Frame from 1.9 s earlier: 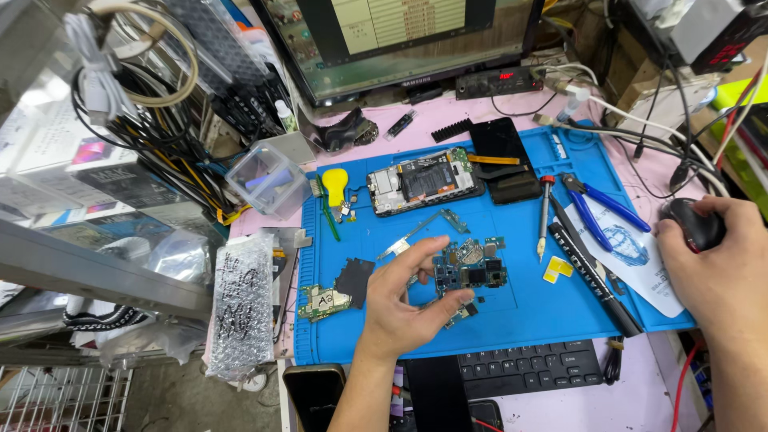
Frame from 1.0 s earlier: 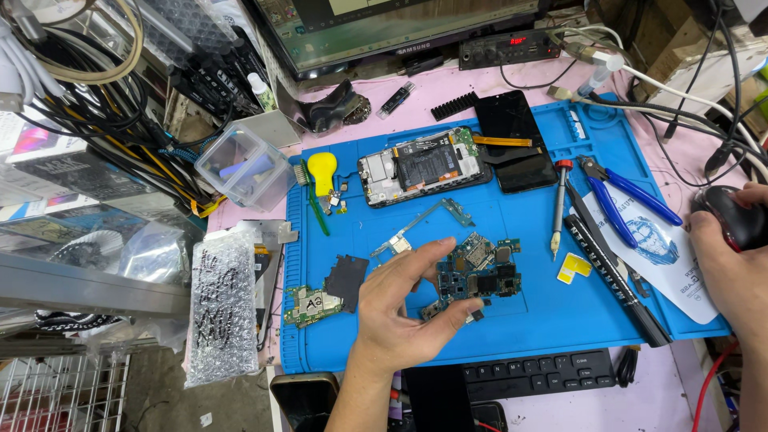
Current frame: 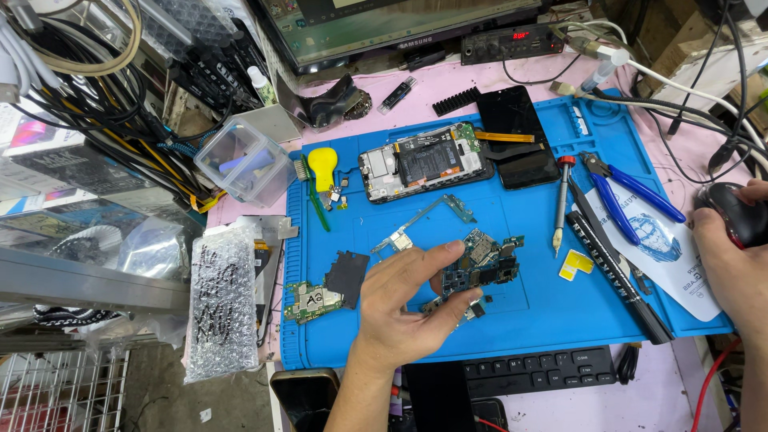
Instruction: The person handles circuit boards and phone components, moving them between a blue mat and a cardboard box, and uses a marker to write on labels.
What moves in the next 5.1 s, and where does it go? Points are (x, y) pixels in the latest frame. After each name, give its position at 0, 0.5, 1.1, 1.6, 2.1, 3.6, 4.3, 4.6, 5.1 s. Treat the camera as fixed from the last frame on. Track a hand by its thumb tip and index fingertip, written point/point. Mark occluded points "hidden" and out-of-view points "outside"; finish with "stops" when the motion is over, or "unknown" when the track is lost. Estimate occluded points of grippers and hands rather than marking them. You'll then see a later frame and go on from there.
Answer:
blue phone motherboard: (480, 271) (477, 270) (475, 273) (476, 260) (625, 189) (726, 334) (713, 338) (710, 339) (715, 364)
black computer mouse: (732, 212) (732, 211) (732, 211) (740, 211) (755, 213) stops
left hand: (476, 296)/(458, 246) (476, 298)/(441, 234) (473, 300)/(441, 238) (476, 285)/(446, 228) (591, 246)/(554, 107) (676, 387)/(678, 237) (663, 386)/(657, 237) (664, 387)/(656, 237) (674, 412)/(654, 252)
right hand: (701, 213)/(739, 196) (703, 213)/(735, 202) (701, 213)/(733, 205) (708, 220)/(750, 215) (724, 213)/outside (721, 219)/(767, 198) stops

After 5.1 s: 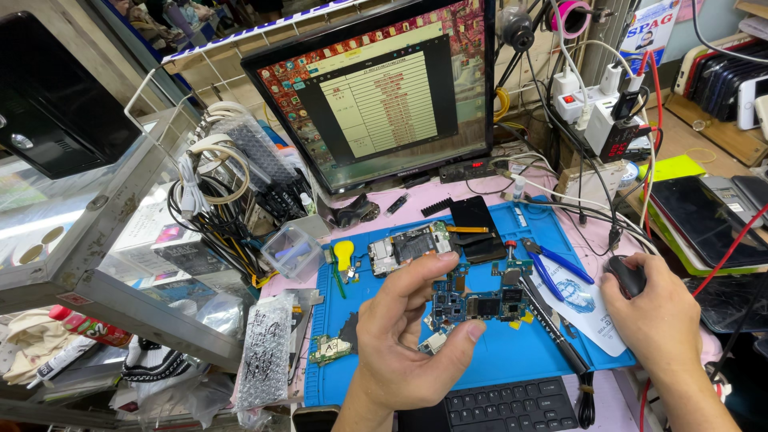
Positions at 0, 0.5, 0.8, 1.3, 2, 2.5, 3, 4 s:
blue phone motherboard: (479, 300) (479, 302) (470, 300) (429, 302) (429, 310) stops
left hand: (475, 327)/(447, 256) (475, 331)/(447, 261) (466, 325)/(446, 269) (433, 316)/(417, 280) (433, 326)/(420, 286) stops

